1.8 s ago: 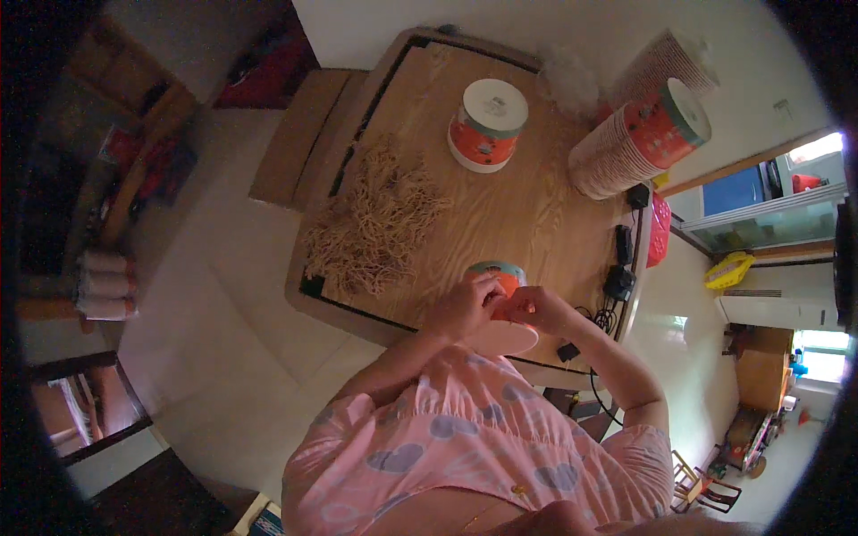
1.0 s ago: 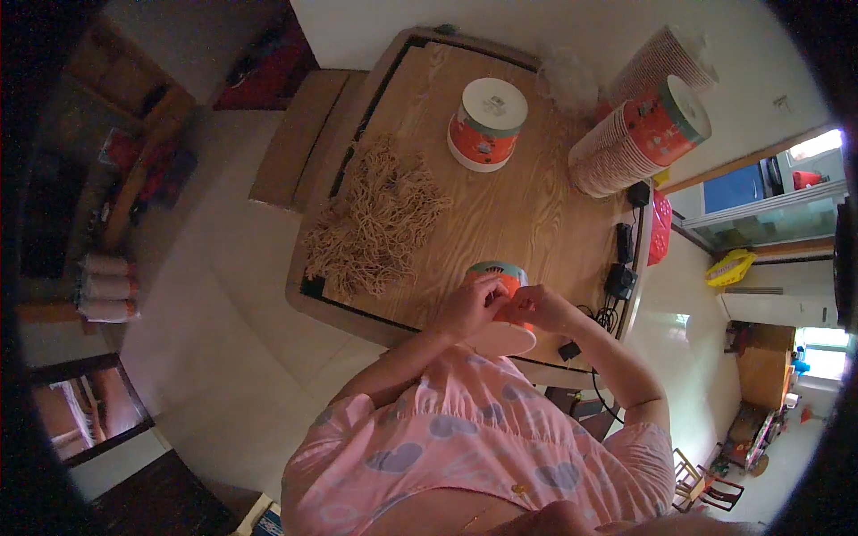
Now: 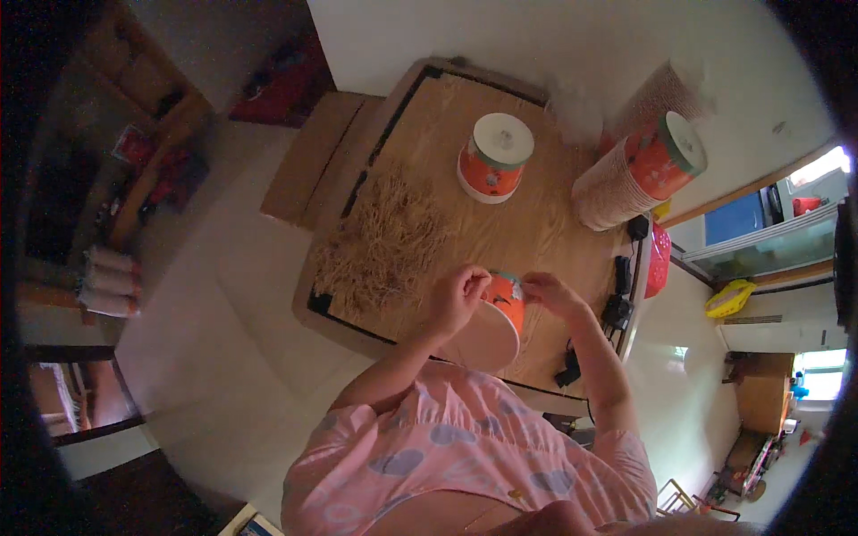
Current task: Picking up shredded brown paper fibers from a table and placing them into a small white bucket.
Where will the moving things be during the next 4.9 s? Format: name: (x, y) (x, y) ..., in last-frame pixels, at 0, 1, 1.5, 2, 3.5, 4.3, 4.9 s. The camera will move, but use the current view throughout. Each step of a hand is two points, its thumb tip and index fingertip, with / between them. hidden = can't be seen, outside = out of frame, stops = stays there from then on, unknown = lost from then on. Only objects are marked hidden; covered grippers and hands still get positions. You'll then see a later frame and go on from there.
orange and green paper bucket: (485, 322) (678, 213) (730, 197) (715, 152) (678, 153) (670, 153) (670, 153)
left hand: (486, 281)/(483, 280) (622, 285)/(623, 278) (700, 237)/(700, 233) (692, 210)/(692, 210) (662, 206)/(663, 208) (656, 222)/(655, 223) (652, 208)/(654, 212)
right hand: (522, 288)/(518, 289) (723, 254)/(729, 253) (773, 226)/(778, 223) (753, 172)/(756, 168) (705, 161)/(701, 143) (665, 227)/(662, 215) (706, 195)/(708, 189)

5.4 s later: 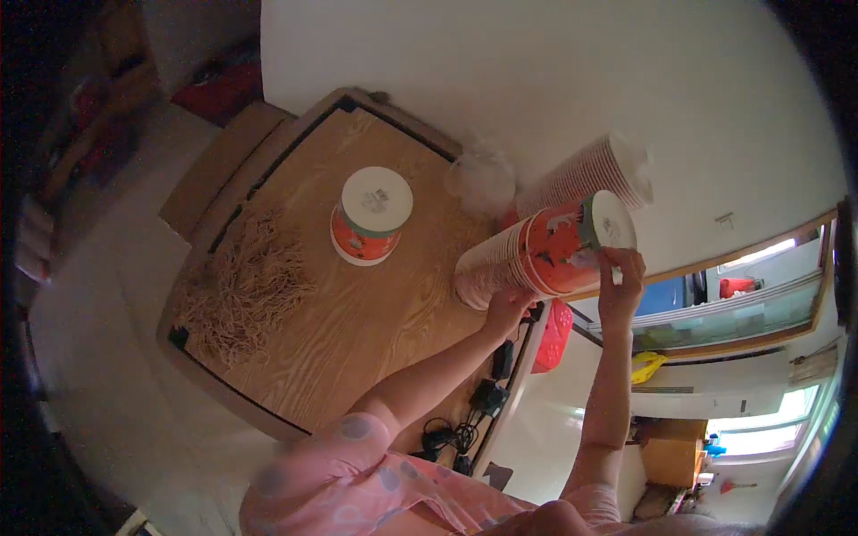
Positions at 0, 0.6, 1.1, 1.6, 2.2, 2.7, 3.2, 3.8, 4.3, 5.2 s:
left hand: (534, 293)/(535, 298) (538, 299)/(538, 305) (530, 301)/(531, 307) (526, 307)/(525, 313) (526, 307)/(526, 311) (455, 340)/(453, 341) (343, 349)/(344, 349) (273, 353)/(277, 352) (284, 345)/(286, 346) (338, 218)/(338, 216)
right hand: (606, 260)/(610, 254) (605, 263)/(607, 254) (598, 267)/(601, 256) (544, 320)/(541, 310) (544, 310)/(541, 301) (601, 287)/(605, 259) (547, 297)/(554, 267) (471, 289)/(471, 271) (511, 305)/(511, 282) (408, 248)/(409, 245)

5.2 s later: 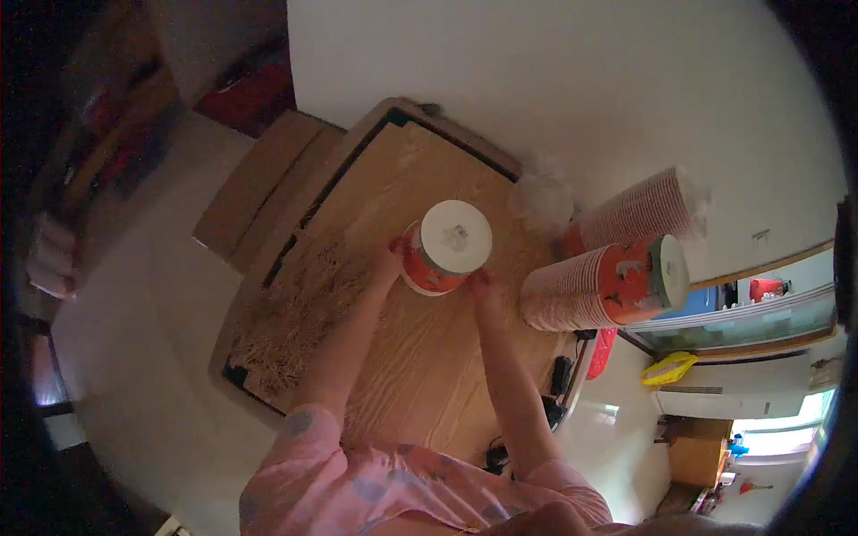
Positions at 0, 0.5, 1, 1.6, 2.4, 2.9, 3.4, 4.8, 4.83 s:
orange and green paper bucket: (448, 245) (446, 250) (467, 242) (437, 343) (434, 388) stops
strand of brown paper twine: hidden hidden hidden hidden (316, 322) (354, 402) (363, 419) (451, 432) (452, 431)
left hand: (394, 245)/(394, 242) (394, 241)/(393, 244) (405, 239)/(402, 243) (351, 283)/(351, 280) (320, 326)/(315, 324) (350, 399)/(345, 392) (366, 422)/(362, 416) (366, 433)/(364, 430) (368, 435)/(366, 432)
right hand: (467, 273)/(466, 269) (467, 273)/(465, 272) (475, 274)/(473, 268) (497, 362)/(500, 357) (406, 427)/(407, 417) (364, 412)/(355, 406) (375, 418)/(368, 414) (546, 435)/(553, 427) (547, 437)/(554, 429)

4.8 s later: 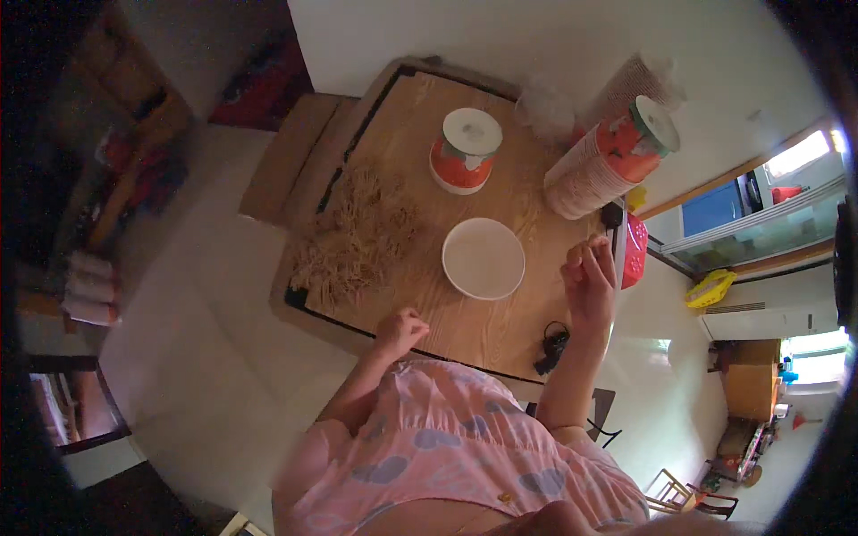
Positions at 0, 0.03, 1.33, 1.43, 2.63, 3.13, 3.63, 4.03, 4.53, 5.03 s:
orange and green paper bucket: (483, 259) (483, 259) (483, 259) (483, 259) (482, 263) (482, 265) (484, 267) (491, 273) (497, 276) (496, 300)
strand of brown paper twine: (504, 289) (505, 289) (458, 275) (458, 275) (447, 239) (448, 242) (449, 243) (457, 252) (445, 265) (467, 258)
left hand: (425, 329)/(423, 327) (427, 331)/(425, 329) (454, 272)/(456, 275) (451, 269)/(454, 270) (435, 243)/(439, 237) (437, 250)/(443, 241) (438, 253)/(445, 243) (448, 261)/(452, 254) (446, 272)/(450, 269) (464, 258)/(462, 255)
right hand: (587, 251)/(591, 243) (588, 250)/(593, 243) (464, 275)/(464, 278) (463, 275)/(464, 278) (457, 249)/(460, 253) (456, 250)/(459, 252) (455, 250)/(458, 251) (462, 257)/(465, 255) (441, 260)/(441, 252) (474, 262)/(476, 261)

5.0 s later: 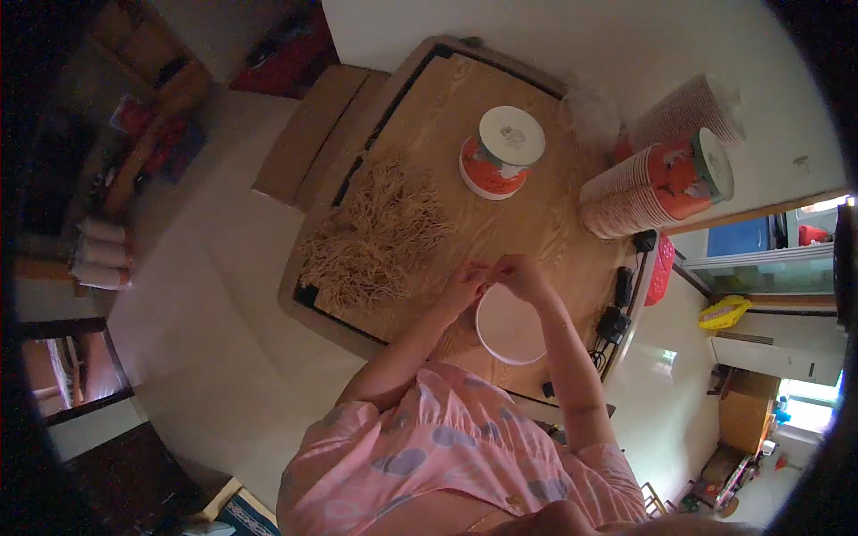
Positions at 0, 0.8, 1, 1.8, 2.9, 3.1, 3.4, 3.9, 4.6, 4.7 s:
right hand: (495, 278)/(498, 277) (500, 260)/(509, 269) (499, 265)/(507, 270) (500, 268)/(504, 268) stops

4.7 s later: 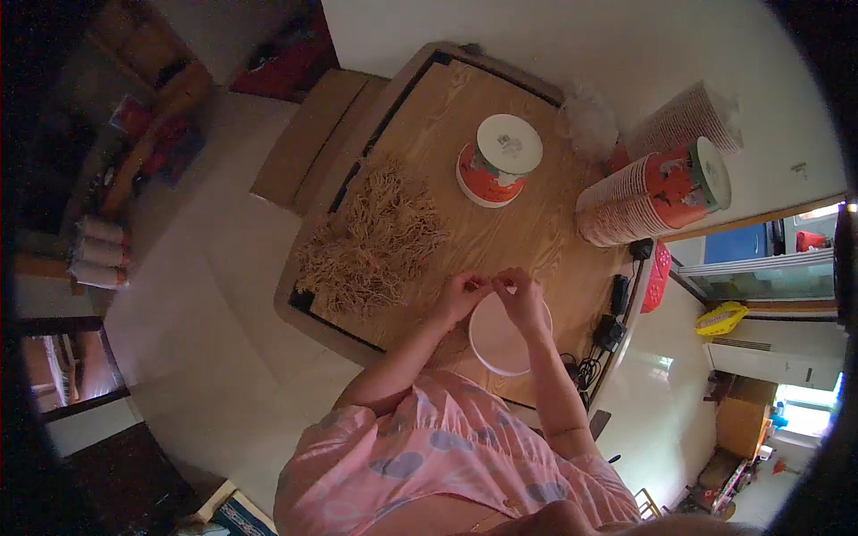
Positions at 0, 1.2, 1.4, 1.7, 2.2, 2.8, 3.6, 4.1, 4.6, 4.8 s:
left hand: (489, 287)/(487, 283) (485, 285)/(482, 278) (473, 288)/(472, 284) (470, 289)/(471, 286) (476, 289)/(477, 284) (487, 293)/(487, 287) stops

